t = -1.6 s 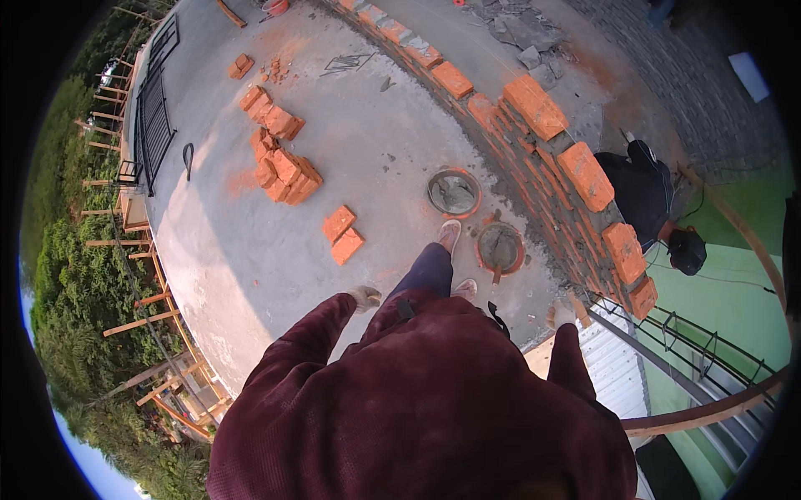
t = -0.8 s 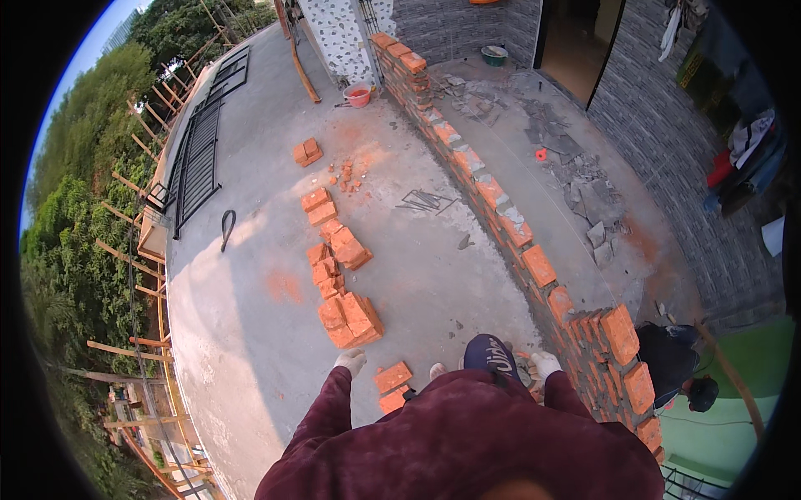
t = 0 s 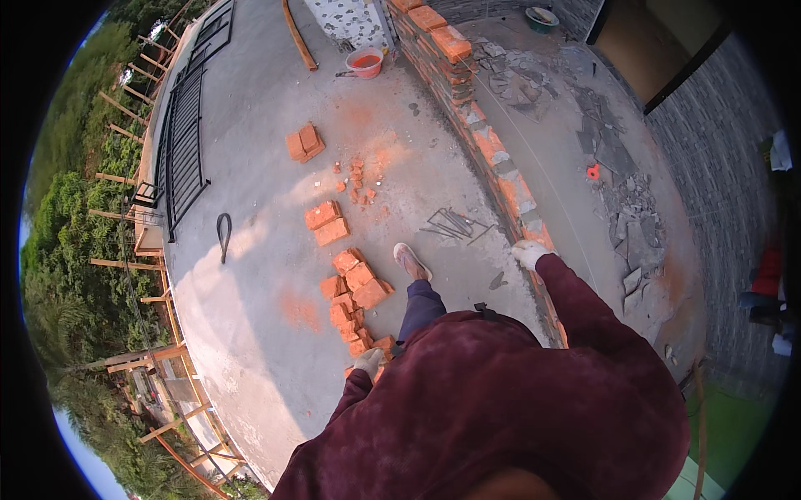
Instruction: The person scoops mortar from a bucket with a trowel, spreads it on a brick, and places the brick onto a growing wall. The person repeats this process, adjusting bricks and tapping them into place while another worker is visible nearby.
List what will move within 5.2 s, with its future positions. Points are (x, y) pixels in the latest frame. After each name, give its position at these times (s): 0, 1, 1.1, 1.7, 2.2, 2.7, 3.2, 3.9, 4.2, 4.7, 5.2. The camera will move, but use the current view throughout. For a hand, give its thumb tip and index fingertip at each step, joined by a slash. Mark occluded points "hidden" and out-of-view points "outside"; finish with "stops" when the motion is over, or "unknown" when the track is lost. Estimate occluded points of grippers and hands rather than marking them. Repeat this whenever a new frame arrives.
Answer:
thin white mason's string line: (557, 203) hidden hidden hidden hidden hidden hidden outside outside outside (384, 1)
left hand: (380, 346)/(383, 343) (292, 99)/(298, 102) (281, 84)/(288, 86) (310, 7)/(316, 12) (294, 26)/(295, 35) (304, 17)/(306, 24) (326, 1)/(330, 8) outside outside outside outside
right hand: (516, 250)/(517, 249) (406, 78)/(411, 83) (379, 50)/(382, 56) outside outside outside outside outside outside outside outside

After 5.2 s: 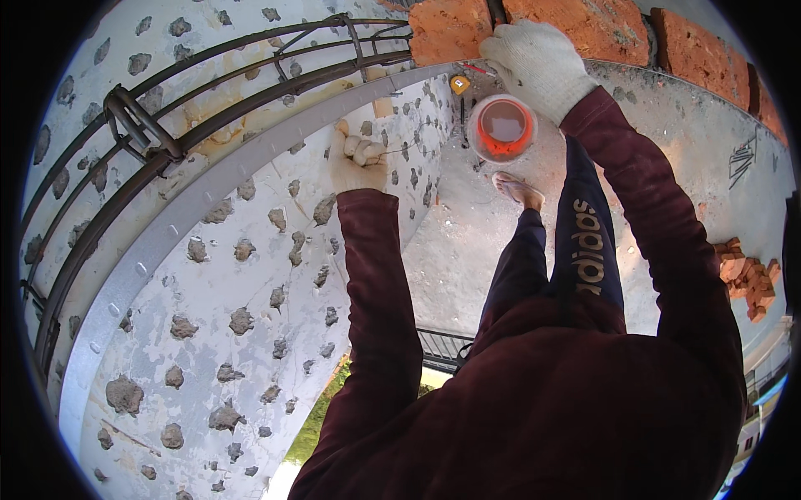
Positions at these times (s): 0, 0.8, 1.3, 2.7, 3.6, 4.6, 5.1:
thin white mason's string line: (482, 65) (533, 47) (580, 42) (546, 51) (482, 62) (316, 65) (311, 62)
left hand: (334, 129)/(340, 124) (307, 145)/(309, 149) (271, 170)/(278, 166) (320, 150)/(325, 144) (357, 133)/(369, 118) (342, 86)/(332, 77) (343, 60)/(339, 70)
right hand: (503, 62)/(495, 52) (429, 61)/(420, 51) (388, 61)/(388, 45) (359, 107)/(341, 99) (354, 218)/(339, 203) (318, 36)/(320, 42) (295, 50)/(297, 35)

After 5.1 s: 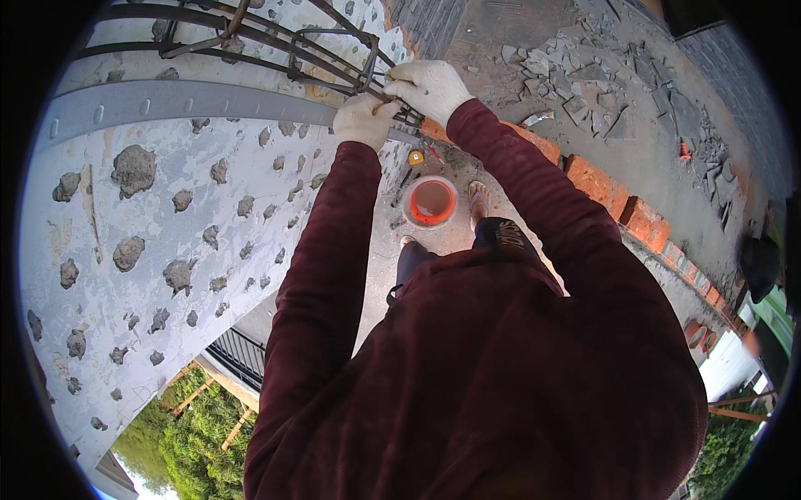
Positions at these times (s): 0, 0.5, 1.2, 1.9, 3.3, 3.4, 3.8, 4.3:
thin white mason's string line: (398, 100) (445, 117) (401, 110) (418, 147) (537, 236) stops
left hand: (398, 106)/(386, 108) (384, 113)/(367, 116) (354, 117)/(348, 112) (386, 160)/(363, 105) (339, 323)/(339, 314) (339, 316)/(339, 308) (356, 278)/(358, 270) (412, 248)/(408, 240)
right hand: (394, 88)/(394, 79) (387, 124)/(382, 95) (387, 112)/(348, 101) (358, 80)/(359, 74) (378, 75)/(391, 59) (412, 90)/(425, 70) (481, 313)/(488, 310) (524, 330)/(522, 324)

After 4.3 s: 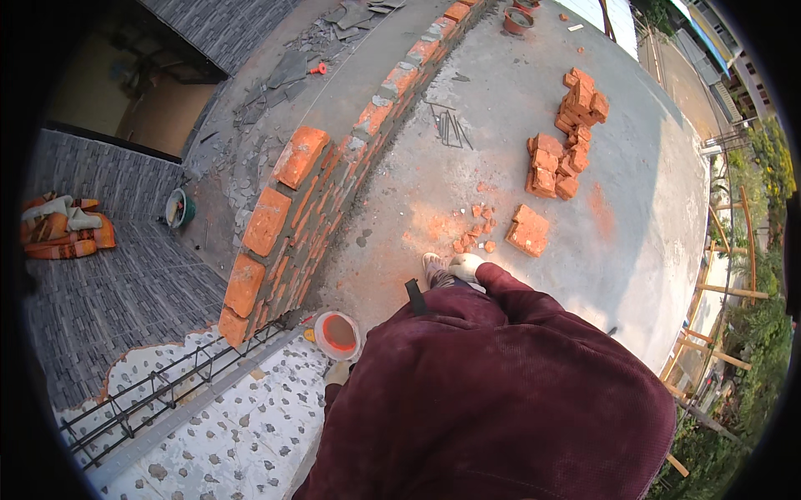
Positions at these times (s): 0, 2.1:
left hand: (351, 363)/(348, 363) (547, 28)/(543, 32)
right hand: (449, 269)/(451, 268) (597, 109)/(597, 113)

